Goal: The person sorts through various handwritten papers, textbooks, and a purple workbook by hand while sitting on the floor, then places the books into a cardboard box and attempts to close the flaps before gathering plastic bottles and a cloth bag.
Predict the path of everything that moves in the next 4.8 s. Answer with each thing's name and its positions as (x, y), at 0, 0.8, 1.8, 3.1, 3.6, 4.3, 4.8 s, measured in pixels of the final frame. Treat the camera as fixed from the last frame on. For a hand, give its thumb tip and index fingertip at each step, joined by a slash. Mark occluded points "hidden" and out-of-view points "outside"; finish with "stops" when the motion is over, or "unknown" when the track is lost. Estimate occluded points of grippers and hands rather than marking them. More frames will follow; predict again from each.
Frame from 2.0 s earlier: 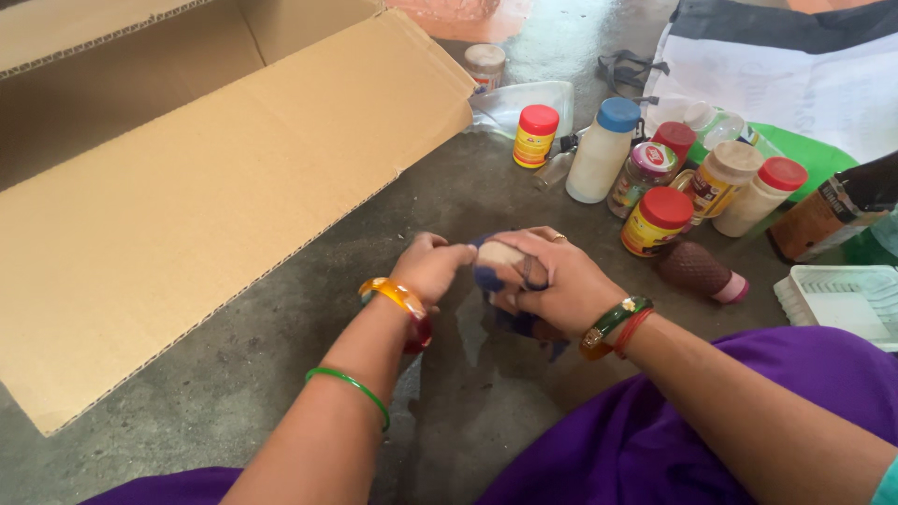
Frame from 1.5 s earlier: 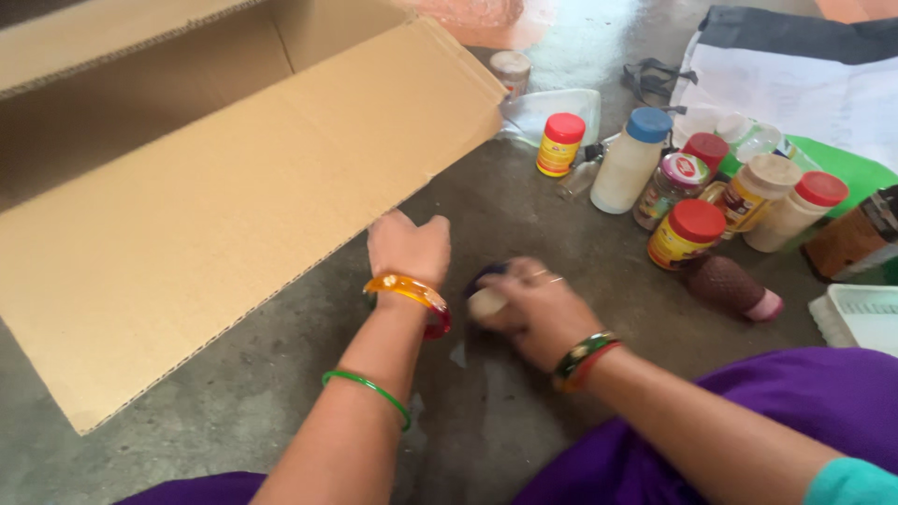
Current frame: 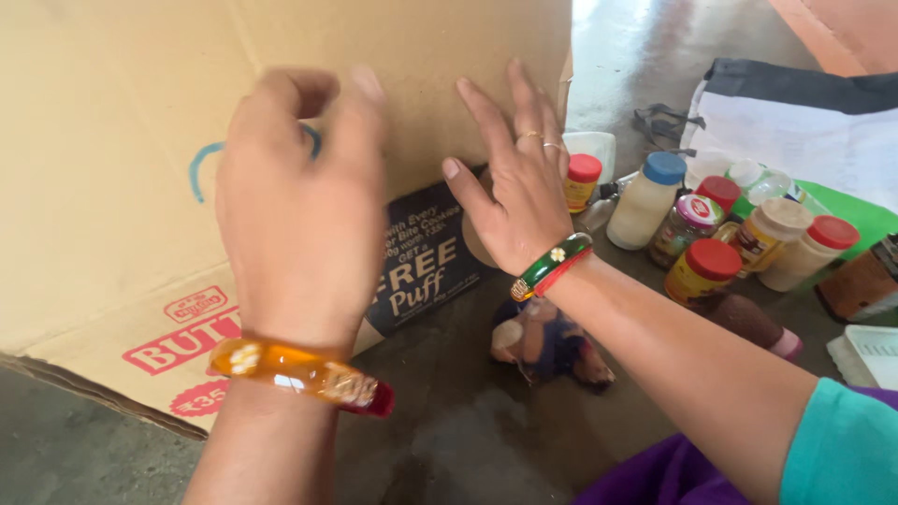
brown Butter Bite cardboard box: (379, 182) (290, 218) (320, 193) (302, 191) (325, 208) (307, 202) (326, 174)
left hand: (357, 91)/(344, 103) (294, 165)/(276, 157) (234, 98)/(154, 20) (200, 49)/(162, 21) (274, 122)/(231, 37) (226, 40)/(173, 2) unknown
right hand: (449, 168)/(470, 86) (421, 150)/(438, 142) (366, 126)/(397, 118) (395, 137)/(396, 107) (396, 160)/(402, 145) (405, 124)/(405, 91) (407, 139)/(406, 100)

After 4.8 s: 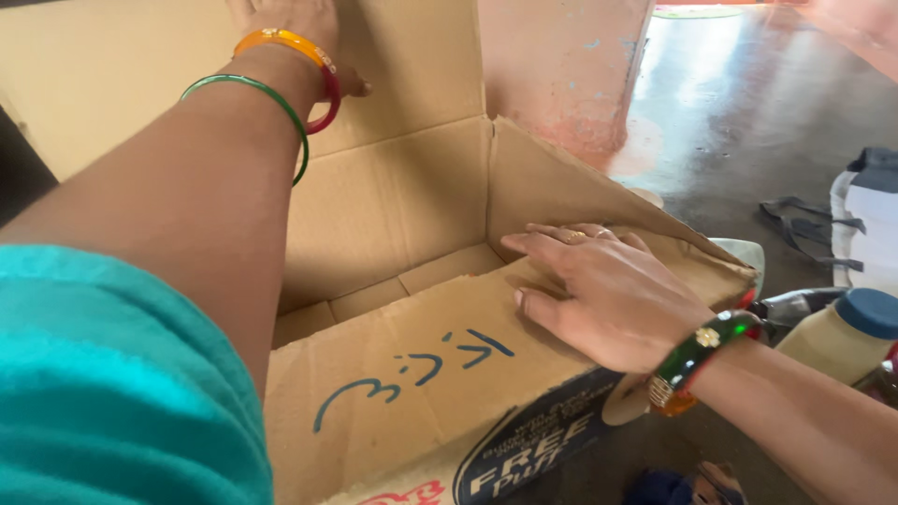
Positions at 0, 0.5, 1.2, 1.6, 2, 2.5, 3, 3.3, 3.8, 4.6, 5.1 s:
brown Butter Bite cardboard box: (393, 316) (387, 295) (392, 354) (395, 347) (399, 342) (411, 345) (411, 349) (411, 350) (398, 347) stops
right hand: (520, 299)/(511, 233) (514, 294)/(508, 231) (604, 244)/(645, 169) (641, 211)/(765, 140) (636, 207)/(670, 194) (706, 234)/(700, 262) (659, 238)/(652, 202) (559, 268)/(559, 241) (552, 250)/(554, 230) (641, 229)/(620, 215) (660, 253)/(672, 244)

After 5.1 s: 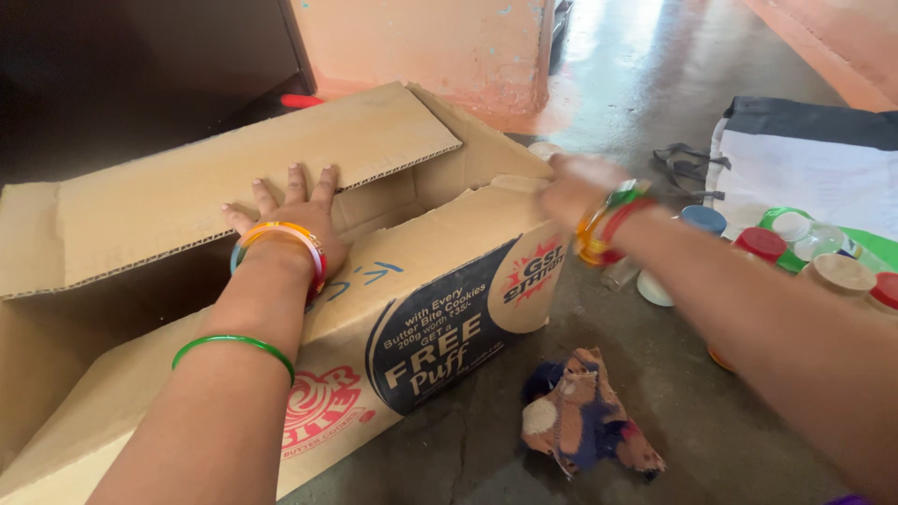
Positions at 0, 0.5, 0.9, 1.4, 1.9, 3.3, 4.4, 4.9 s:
brown Butter Bite cardboard box: (344, 274) (334, 291) (294, 305) (284, 310) (268, 327) (258, 277) (297, 266) (293, 255)
left hand: (323, 243)/(329, 165) (362, 268)/(326, 218) (207, 351)/(172, 329) outside outside outside (322, 357)/(187, 236) (347, 291)/(233, 228)
right hand: (539, 187)/(554, 181) (397, 268)/(409, 274) (356, 293)/(365, 288) (299, 343)/(300, 321) (300, 347)/(304, 330) (250, 230)/(244, 167) (397, 237)/(434, 165) (481, 336)/(484, 264)

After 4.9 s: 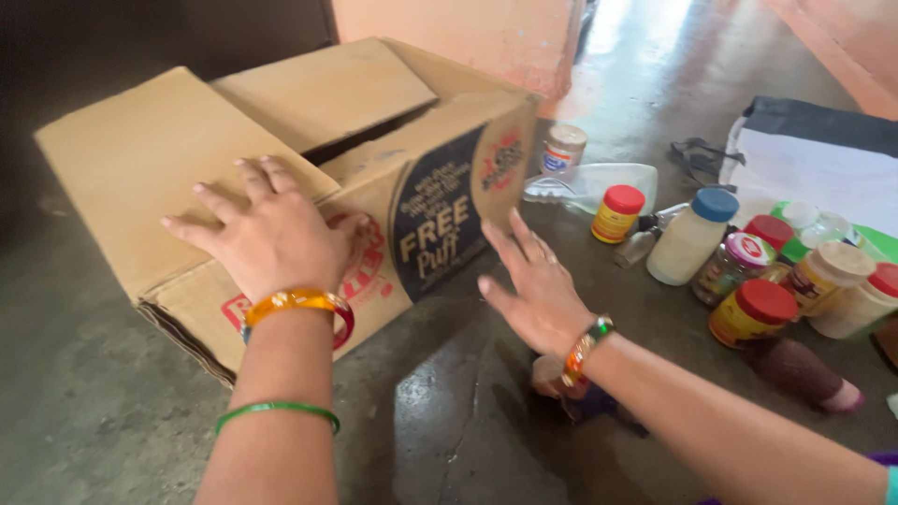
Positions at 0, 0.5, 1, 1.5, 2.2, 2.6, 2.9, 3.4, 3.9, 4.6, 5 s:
blue and brown patterned rag: (572, 390) (556, 382) (593, 353) (616, 344) (606, 343) (573, 365) (571, 361) (463, 340) (555, 361) (616, 323) (613, 328)
left hand: (364, 224)/(266, 153) (351, 211)/(268, 142) (337, 219)/(287, 128) (631, 336)/(601, 264) (616, 339)/(591, 304) (555, 323)/(516, 294) (503, 282)/(467, 253) (461, 258)/(432, 240) (533, 290)/(498, 262) (625, 337)/(585, 295) (814, 351)/(727, 295)
right hand: (484, 276)/(493, 211) (539, 421)/(537, 322) (578, 338)/(579, 297) (658, 289)/(610, 266) (617, 365)/(613, 297) (588, 398)/(580, 334) (581, 410)/(565, 338) (455, 375)/(447, 338) (584, 386)/(550, 340) (657, 336)/(670, 309) (728, 326)/(710, 316)

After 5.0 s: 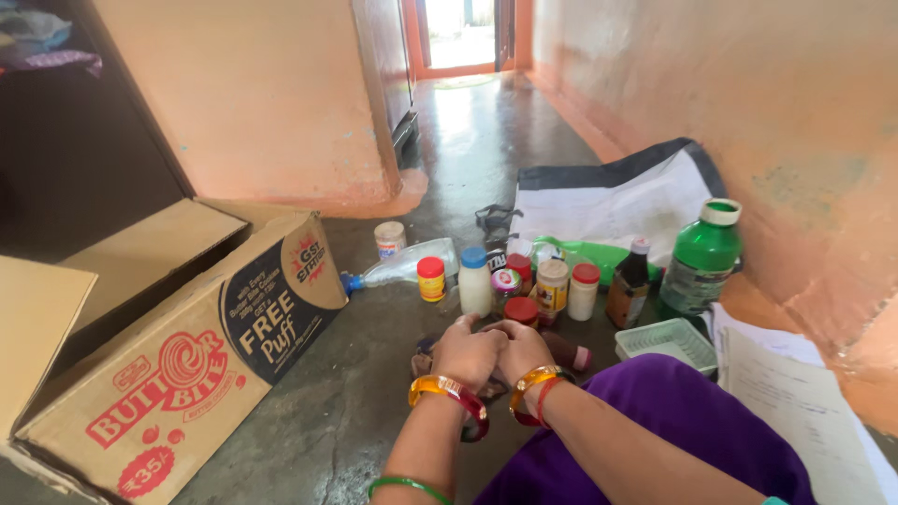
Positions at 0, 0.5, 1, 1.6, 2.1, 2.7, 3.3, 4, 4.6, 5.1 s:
white cloth bag with dark trim: (615, 203) (615, 203) (615, 203) (615, 203) (615, 203) (615, 203) (631, 222) (634, 225) (610, 201) (561, 165)
left hand: (501, 332)/(471, 313) (570, 293)/(556, 285) (623, 282)/(598, 267) (536, 312)/(500, 286) (584, 274)/(565, 241) (600, 186)/(585, 166) (537, 217)/(518, 207) (533, 212)/(534, 212) (538, 163)/(546, 148) (519, 121)/(522, 103)
right hand: (488, 334)/(481, 331) (570, 278)/(564, 274) (585, 300)/(571, 284) (594, 254)/(544, 257) (602, 235)/(587, 227) (599, 235)/(620, 212) (580, 287)/(592, 263) (568, 285)/(574, 269) (569, 279)/(570, 264) (571, 263)/(572, 253)

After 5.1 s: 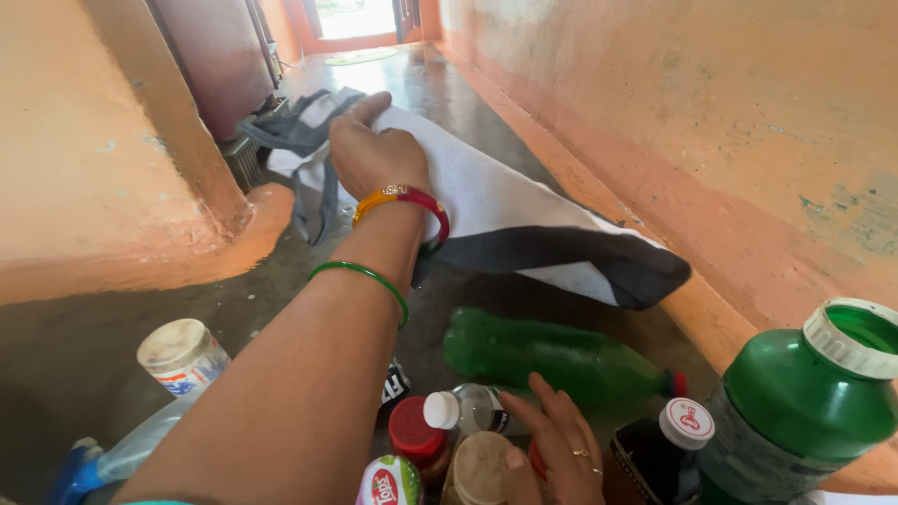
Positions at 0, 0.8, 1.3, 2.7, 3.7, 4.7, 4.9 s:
white cloth bag with dark trim: (484, 203) outside outside outside outside outside outside
right hand: (511, 441)/(512, 400) outside outside outside outside outside outside

